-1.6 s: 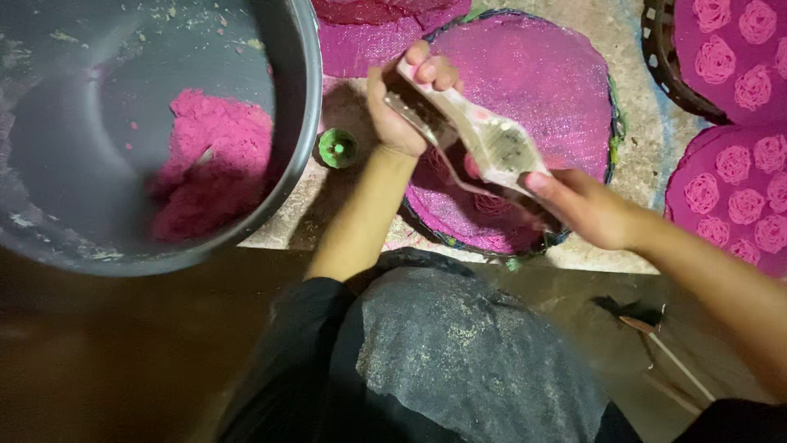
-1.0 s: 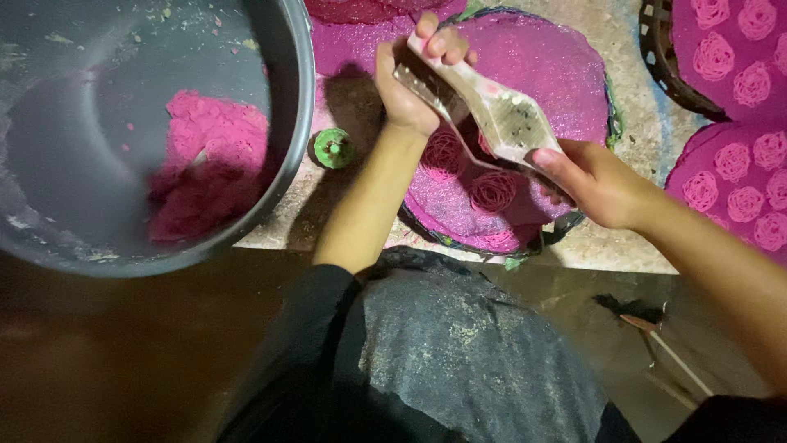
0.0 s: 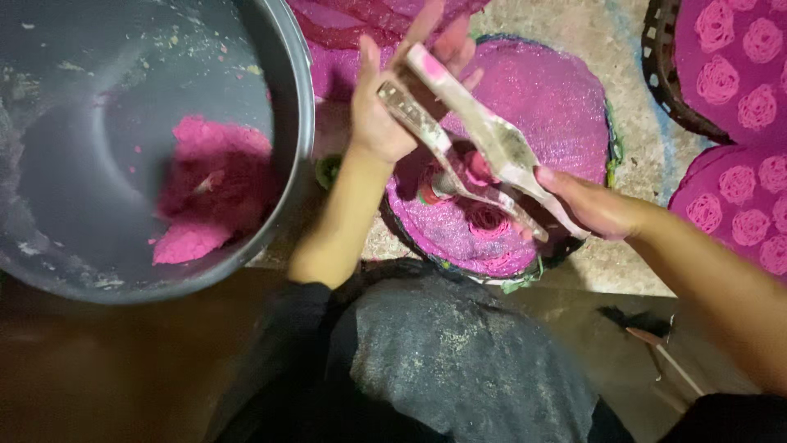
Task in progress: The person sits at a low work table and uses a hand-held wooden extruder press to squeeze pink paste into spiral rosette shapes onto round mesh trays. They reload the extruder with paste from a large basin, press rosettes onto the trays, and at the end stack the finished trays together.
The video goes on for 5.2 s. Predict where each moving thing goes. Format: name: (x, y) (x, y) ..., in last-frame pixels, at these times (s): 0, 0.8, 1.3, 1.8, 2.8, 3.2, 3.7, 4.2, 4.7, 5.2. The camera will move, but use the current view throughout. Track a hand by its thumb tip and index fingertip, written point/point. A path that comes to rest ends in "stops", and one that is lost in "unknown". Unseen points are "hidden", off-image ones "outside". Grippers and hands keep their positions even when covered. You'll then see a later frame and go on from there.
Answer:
wooden extruder press: (486, 160) (474, 78) (489, 64) (526, 50) (508, 37) (527, 21) outside (334, 153) (70, 195) (21, 119)
left hand: (359, 46)/(427, 37) outside outside (419, 40)/(432, 18) outside outside (469, 3)/outside (381, 189)/(395, 164) (24, 242)/(74, 210) (70, 174)/(61, 149)
right hand: (553, 165)/(520, 203) (520, 100)/(514, 122) (536, 87)/(531, 111) (566, 85)/(545, 112) (551, 59)/(542, 89) (567, 49)/(567, 82) (580, 29)/(568, 52) (459, 188)/(463, 90) (264, 211)/(261, 168) (215, 133)/(211, 113)

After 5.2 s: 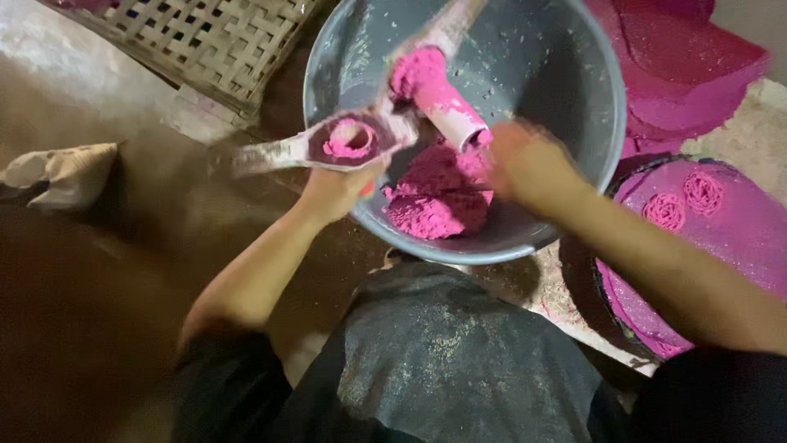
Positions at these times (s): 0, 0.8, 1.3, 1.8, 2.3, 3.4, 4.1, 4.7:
wooden extruder press: (381, 113) (378, 122) (361, 99) (420, 134) (384, 92) (427, 128) (379, 80) (406, 97)
metal spoon: hidden hidden (476, 213) (474, 118) (398, 89) (464, 135) (458, 100) (518, 44)
left hand: (387, 163)/(385, 142) (396, 139)/(374, 101) (378, 117)/(361, 82) (423, 151)/(419, 109) (389, 119)/(372, 79) (417, 160)/(419, 110) (403, 107)/(385, 55) (377, 151)/(388, 129)
right hand: (483, 172)/(489, 157) (473, 181)/(476, 181) (480, 212)/(462, 207) (504, 136)/(492, 117) (477, 148)/(446, 104) (485, 152)/(477, 136) (513, 143)/(510, 108) (573, 90)/(556, 37)

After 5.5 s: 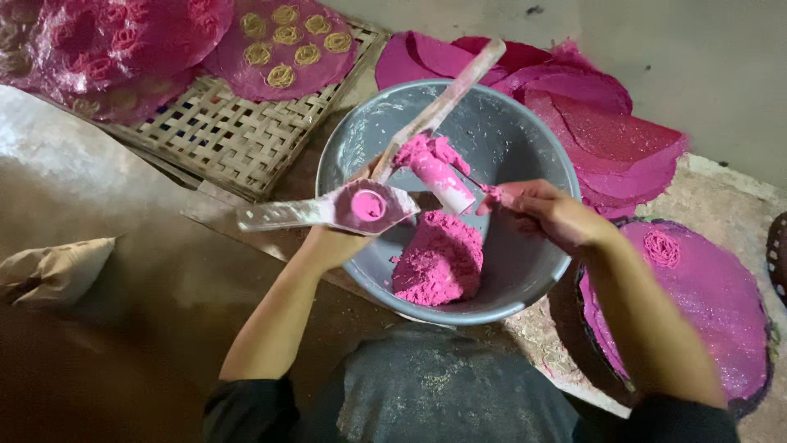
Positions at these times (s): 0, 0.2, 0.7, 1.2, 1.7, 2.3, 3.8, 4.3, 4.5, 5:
wooden extruder press: (387, 187) (397, 188) (343, 183) (516, 274) (638, 363) (763, 367) (709, 308) (747, 335) (766, 407) (762, 401)
metal spoon: (475, 183) (474, 183) (453, 198) (435, 237) (418, 275) stops
left hand: (392, 216)/(384, 177) (402, 218)/(390, 170) (365, 220)/(342, 172) (474, 316)/(488, 289) (596, 377)/(626, 329) (702, 267)/(758, 247) (648, 223)/(671, 248) (651, 271)/(641, 255) (682, 270)/(741, 283) (688, 271)/(703, 297)
right hand: (505, 194)/(487, 209) (487, 195)/(485, 202) (467, 218)/(469, 212) (619, 242)/(588, 174) (700, 409)/(778, 359) outside/(729, 414) (764, 351)/(723, 367) outside/(737, 400) outside outside

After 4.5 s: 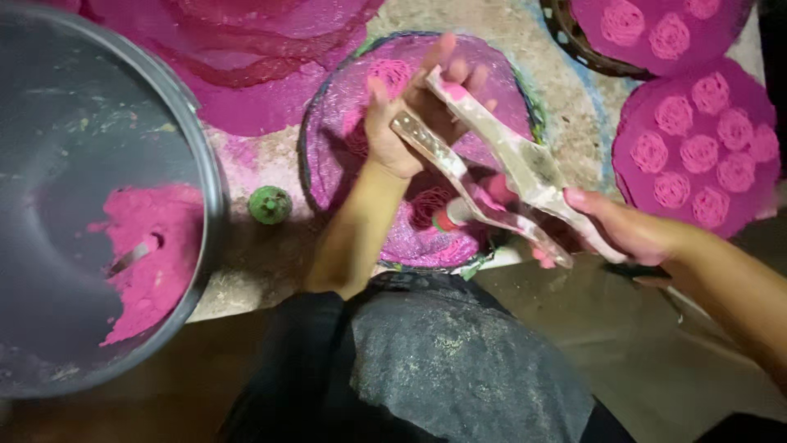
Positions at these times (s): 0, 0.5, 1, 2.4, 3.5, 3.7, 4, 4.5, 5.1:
wooden extruder press: (510, 178) (518, 168) (531, 158) (481, 105) (513, 68) (529, 46) (499, 54) (490, 23) outside
left hand: (376, 78)/(445, 54) (414, 63)/(436, 87) (422, 52)/(445, 78) (371, 9)/(409, 39) (442, 47)/(460, 77) (439, 44)/(446, 36) outside outside outside
right hand: (571, 185)/(535, 220) (568, 194)/(558, 228) (573, 181)/(573, 216) (521, 128)/(521, 160) (548, 96)/(554, 123) (560, 81)/(555, 113) (545, 68)/(539, 119) (527, 42)/(530, 67) (529, 27)/(537, 52)

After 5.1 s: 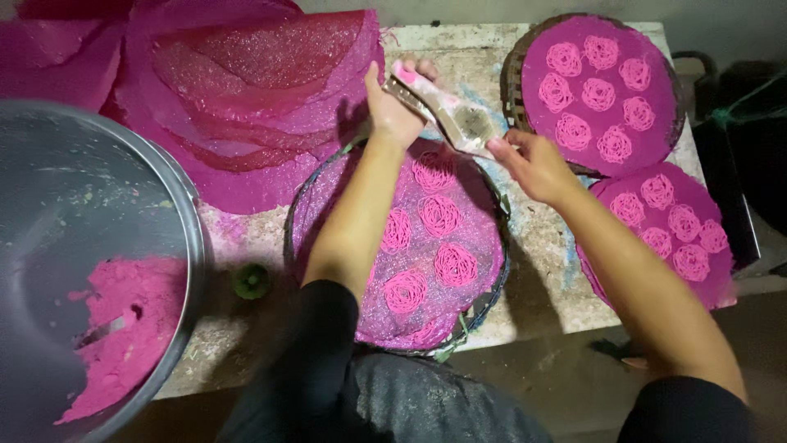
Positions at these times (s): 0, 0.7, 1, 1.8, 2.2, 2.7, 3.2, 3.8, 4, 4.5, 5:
wooden extruder press: (461, 121) (495, 109) (463, 116) (471, 125) stops
left hand: (377, 62)/(414, 71) (360, 138)/(359, 117) (264, 252)/(261, 232) (392, 347)/(386, 350) (503, 322)/(499, 319) (510, 292)/(502, 270) (518, 284)/(504, 265) (699, 330)/(651, 318) (734, 321)/(686, 306) (770, 323)/(719, 301) (779, 301)/(766, 281)
right hand: (494, 143)/(504, 160) (509, 136)/(517, 152) (477, 136)/(499, 129) (503, 327)/(503, 321) (599, 352)/(594, 349) outside outside unknown

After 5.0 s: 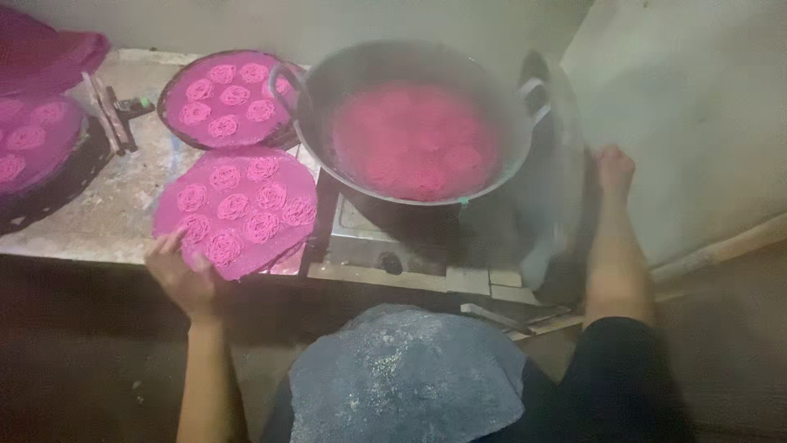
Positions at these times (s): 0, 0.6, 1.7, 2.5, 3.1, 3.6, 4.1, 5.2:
steamer tray of pink rosettes with green string handles: (414, 141) (414, 141) (414, 141) (414, 141) (363, 22) (52, 143) outside outside
left hand: (196, 250)/(184, 227) (248, 209)/(244, 189) (276, 83)/(319, 96) outside unknown
right hand: (609, 133)/(599, 150) (648, 152)/(644, 137) (506, 220)/(499, 218) (547, 71)/(529, 72) outside outside outside outside

